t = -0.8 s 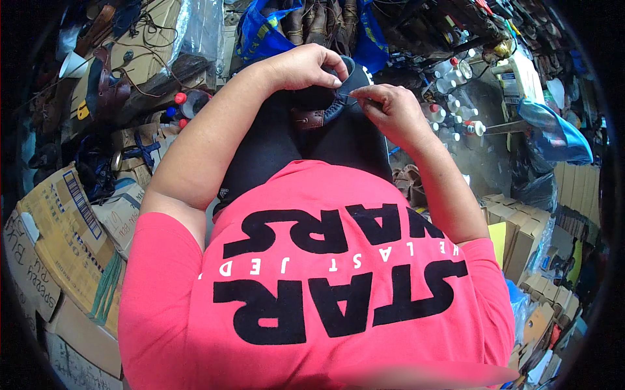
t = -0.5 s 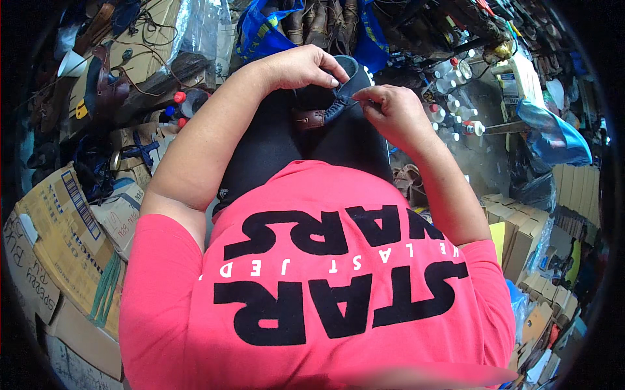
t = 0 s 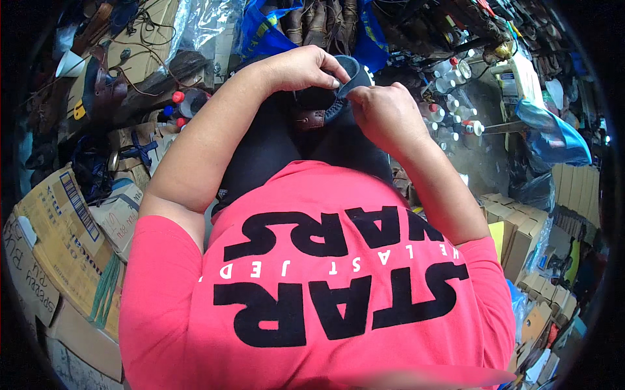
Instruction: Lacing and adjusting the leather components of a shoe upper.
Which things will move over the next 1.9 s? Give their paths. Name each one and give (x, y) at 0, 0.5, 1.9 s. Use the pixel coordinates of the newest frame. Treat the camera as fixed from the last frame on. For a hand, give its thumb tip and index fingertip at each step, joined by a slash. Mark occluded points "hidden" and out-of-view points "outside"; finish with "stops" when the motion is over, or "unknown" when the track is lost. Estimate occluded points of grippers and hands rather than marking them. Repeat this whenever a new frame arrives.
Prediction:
thin lacing thread: (343, 90) (343, 90) (326, 90)
left hand: (336, 89)/(346, 83) (342, 87)/(348, 83) (308, 70)/(324, 55)

